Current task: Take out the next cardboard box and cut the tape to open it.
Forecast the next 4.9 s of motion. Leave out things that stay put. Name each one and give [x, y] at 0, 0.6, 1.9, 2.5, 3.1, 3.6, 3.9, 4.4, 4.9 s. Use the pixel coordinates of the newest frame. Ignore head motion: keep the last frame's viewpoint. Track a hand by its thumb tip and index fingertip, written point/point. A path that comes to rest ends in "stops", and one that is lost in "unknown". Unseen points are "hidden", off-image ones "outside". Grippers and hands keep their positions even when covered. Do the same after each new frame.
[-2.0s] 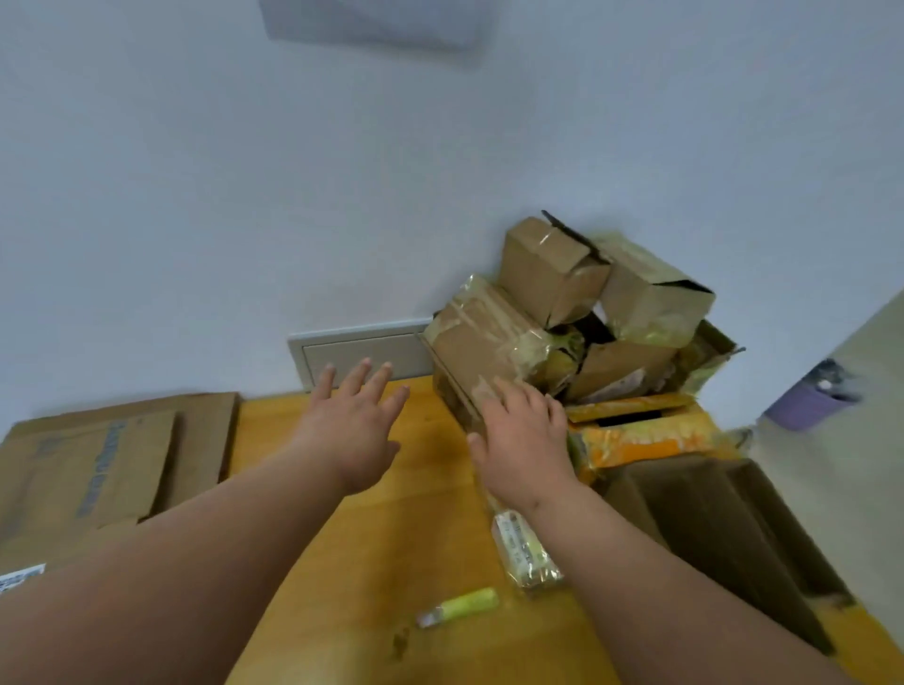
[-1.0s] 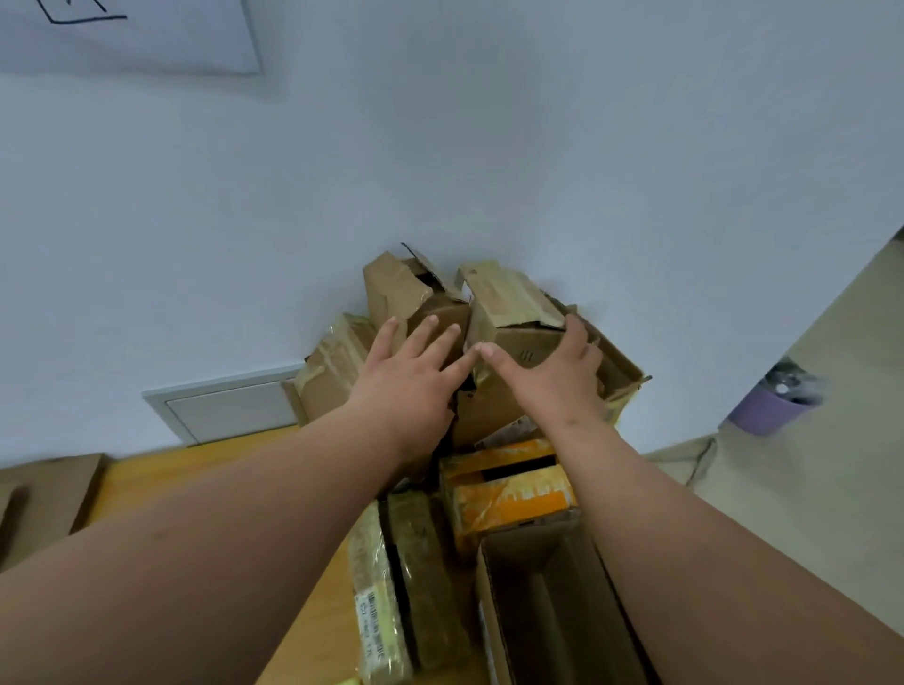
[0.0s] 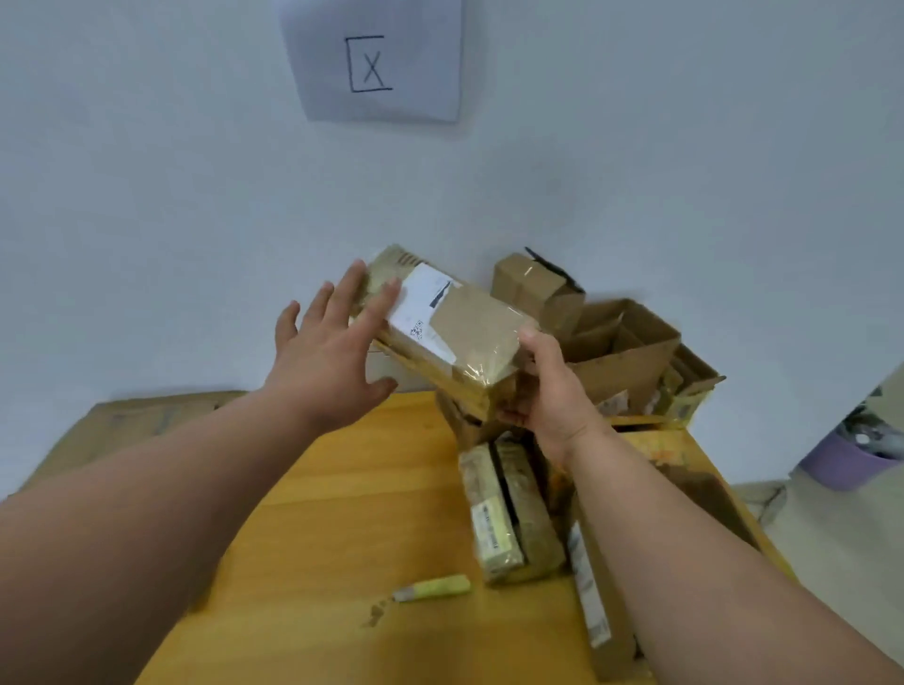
small taped cardboard box with white label: [445, 328] [263, 513] [314, 526] [312, 530] [311, 530] [311, 529] [311, 527] [308, 535] [327, 537]
yellow utility knife: [432, 589] [432, 589] [408, 521] [380, 507] [377, 504] [377, 526] [377, 554] [389, 531] [379, 491]
left hand: [399, 380]/[393, 273] [221, 576]/[217, 452] [320, 568]/[329, 475] [324, 572]/[334, 486] [326, 571]/[335, 484] [324, 571]/[336, 480] [323, 573]/[335, 481] [295, 579]/[306, 488] [328, 580]/[320, 475]
right hand: [513, 333]/[492, 351] [330, 461]/[325, 516] [412, 523]/[410, 520] [379, 505]/[382, 504] [377, 495]/[381, 489] [379, 521]/[374, 520] [373, 549]/[368, 549] [389, 527]/[391, 530] [373, 488]/[380, 488]

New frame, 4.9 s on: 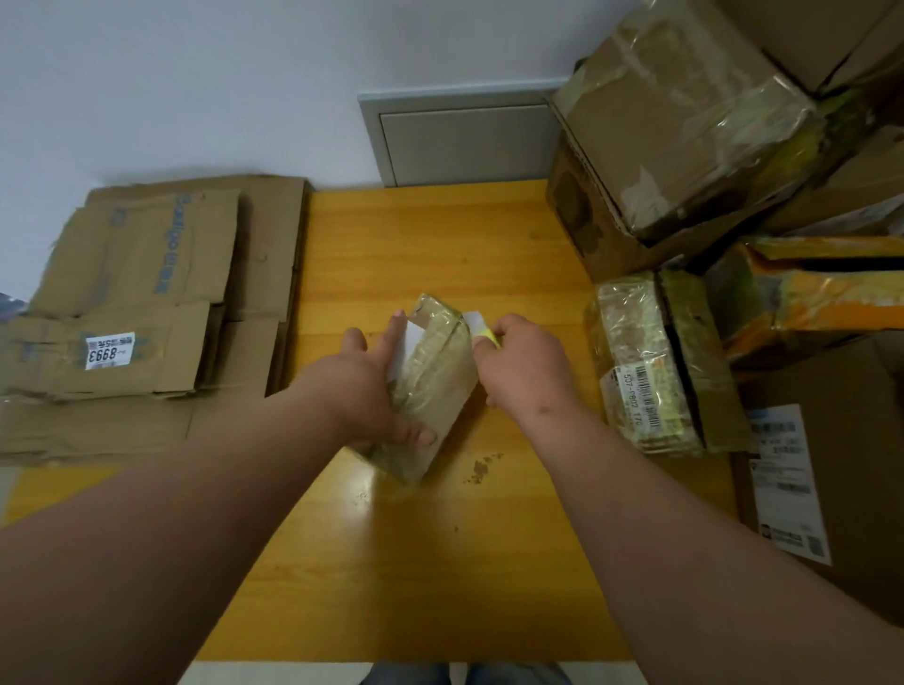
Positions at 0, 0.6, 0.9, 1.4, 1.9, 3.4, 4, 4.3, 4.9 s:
small taped cardboard box with white label: [420, 388] [433, 406] [431, 409] [433, 406] [462, 384] [487, 395] stops
yellow utility knife: [483, 332] [456, 325] [448, 332] [441, 368] [475, 356] [566, 453] [614, 440] [595, 425] [594, 416]
left hand: [430, 446]/[401, 308] [414, 434]/[395, 322] [414, 433]/[395, 323] [414, 432]/[394, 324] [417, 404]/[408, 293] [468, 446]/[527, 369] [500, 450]/[517, 330] [506, 464]/[527, 339] [501, 459]/[526, 339]
right hand: [480, 332]/[485, 328] [473, 337]/[464, 329] [462, 349]/[457, 341] [455, 382]/[453, 377] [487, 356]/[473, 339] [561, 442]/[542, 421] [607, 435]/[606, 419] [584, 421]/[590, 405] [583, 415]/[591, 398]

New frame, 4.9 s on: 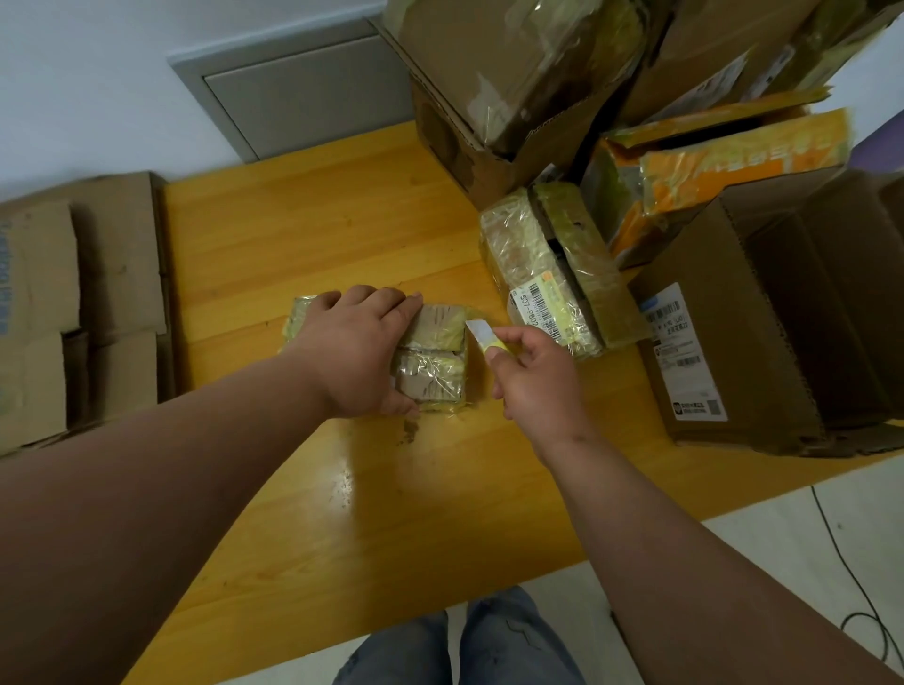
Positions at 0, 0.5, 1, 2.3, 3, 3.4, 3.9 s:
small taped cardboard box with white label: [388, 353] [389, 354] [390, 354] [348, 343] [318, 346] stops
yellow utility knife: [492, 343] [493, 340] [487, 339] [469, 411] [390, 427] stops
left hand: [419, 411]/[418, 286] [420, 412]/[419, 289] [421, 414]/[419, 291] [360, 391]/[342, 282] [291, 345]/[273, 290] [297, 333]/[280, 294] [315, 325]/[281, 302]
right hand: [487, 346]/[488, 327] [487, 343]/[490, 330] [477, 338]/[480, 328] [477, 407]/[474, 404] [435, 368]/[430, 328] [367, 353]/[366, 322] [373, 355]/[365, 338]

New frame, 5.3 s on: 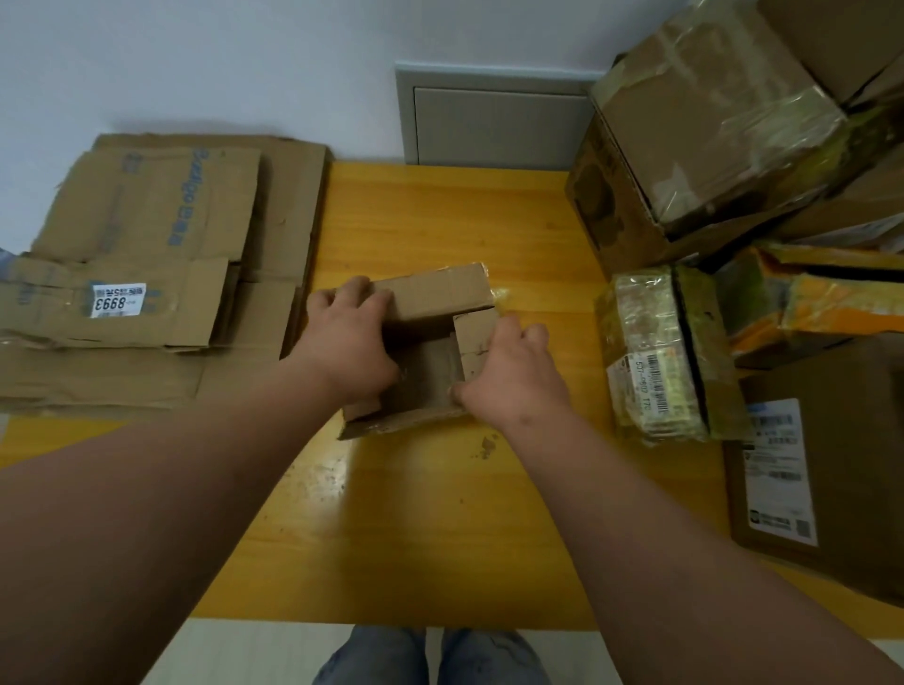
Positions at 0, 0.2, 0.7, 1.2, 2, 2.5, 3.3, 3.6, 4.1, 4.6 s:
small taped cardboard box with white label: [420, 353] [418, 347] [428, 338] [422, 283] [393, 346] [375, 334] [398, 309] [374, 308] [378, 306] [381, 303]
left hand: [388, 367]/[385, 286] [350, 356]/[376, 291] [354, 345]/[384, 268] [310, 303]/[339, 189] [284, 324]/[283, 263] [346, 341]/[264, 265] [356, 291]/[336, 223] [455, 247]/[394, 248] [391, 252]/[390, 268] [401, 246]/[402, 268]
right hand: [450, 387]/[490, 340] [446, 387]/[503, 306] [480, 351]/[531, 311] [514, 307]/[506, 286] [456, 457]/[447, 383] [481, 360]/[475, 358] [432, 338]/[449, 306] [396, 340]/[401, 285] [383, 389]/[399, 333] [430, 283]/[445, 271]

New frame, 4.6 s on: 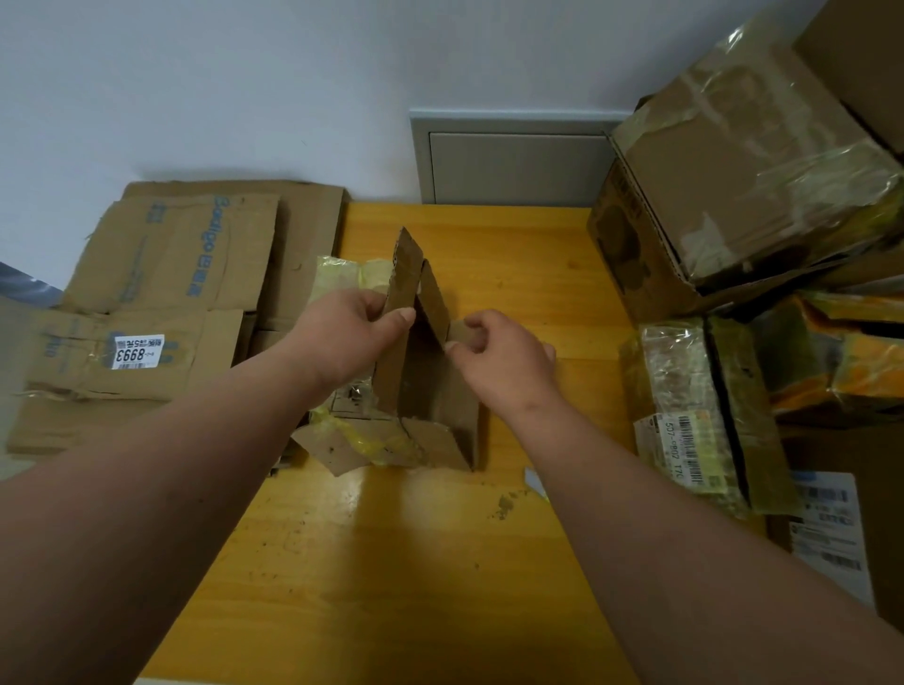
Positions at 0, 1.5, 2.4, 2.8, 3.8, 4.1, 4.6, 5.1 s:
small taped cardboard box with white label: [393, 360] [413, 354] [400, 349] [396, 347] [400, 340] [397, 343] [392, 354] [399, 368]
left hand: [413, 306]/[415, 326] [408, 390]/[396, 343] [399, 374]/[397, 333] [411, 363]/[404, 333] [414, 309]/[416, 269] [417, 363]/[404, 312] [411, 387]/[406, 333] [408, 407]/[387, 350]
right hand: [444, 336]/[461, 321] [417, 385]/[436, 332] [413, 389]/[435, 339] [418, 387]/[441, 340] [429, 310]/[444, 268] [435, 309]/[449, 264] [425, 376]/[446, 332] [411, 430]/[439, 376]

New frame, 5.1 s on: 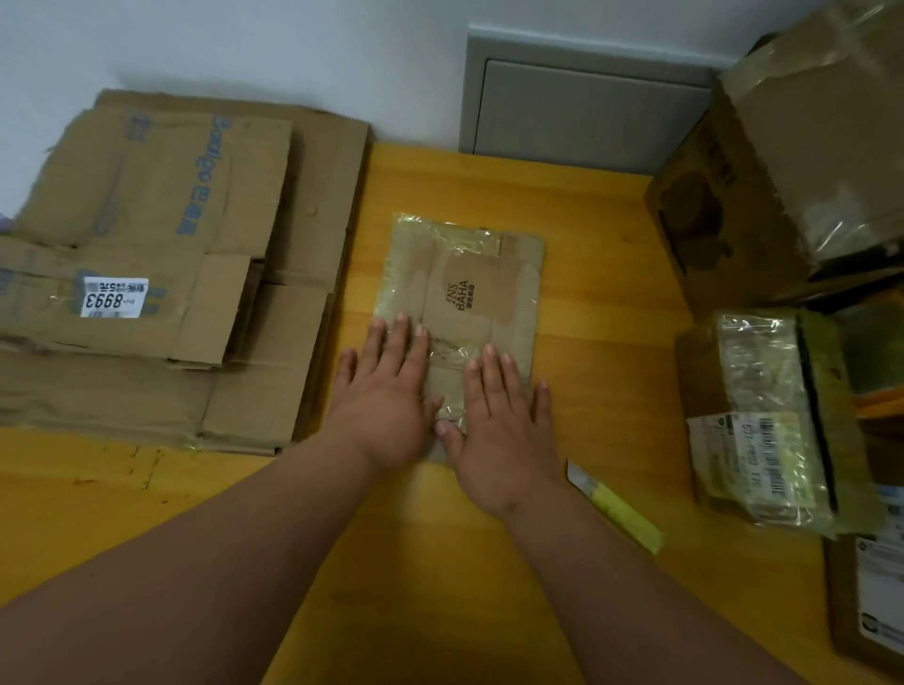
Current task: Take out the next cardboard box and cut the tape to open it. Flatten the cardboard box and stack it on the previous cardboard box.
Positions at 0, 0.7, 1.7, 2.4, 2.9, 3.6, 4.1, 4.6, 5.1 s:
small taped cardboard box with white label: [455, 339] [471, 367] [178, 192] [197, 237] [163, 225] [234, 126] stops
left hand: [438, 384]/[417, 317] [418, 397]/[418, 315] [37, 238]/[52, 174] [161, 289]/[160, 231] [162, 248]/[178, 180] [590, 260]/[614, 147] [889, 169]/outside outside outside
right hand: [442, 412]/[475, 352] [509, 411]/[539, 348] [193, 248]/[199, 164] [162, 301]/[187, 243] [220, 288]/[232, 227] [722, 326]/[741, 261] outside outside outside

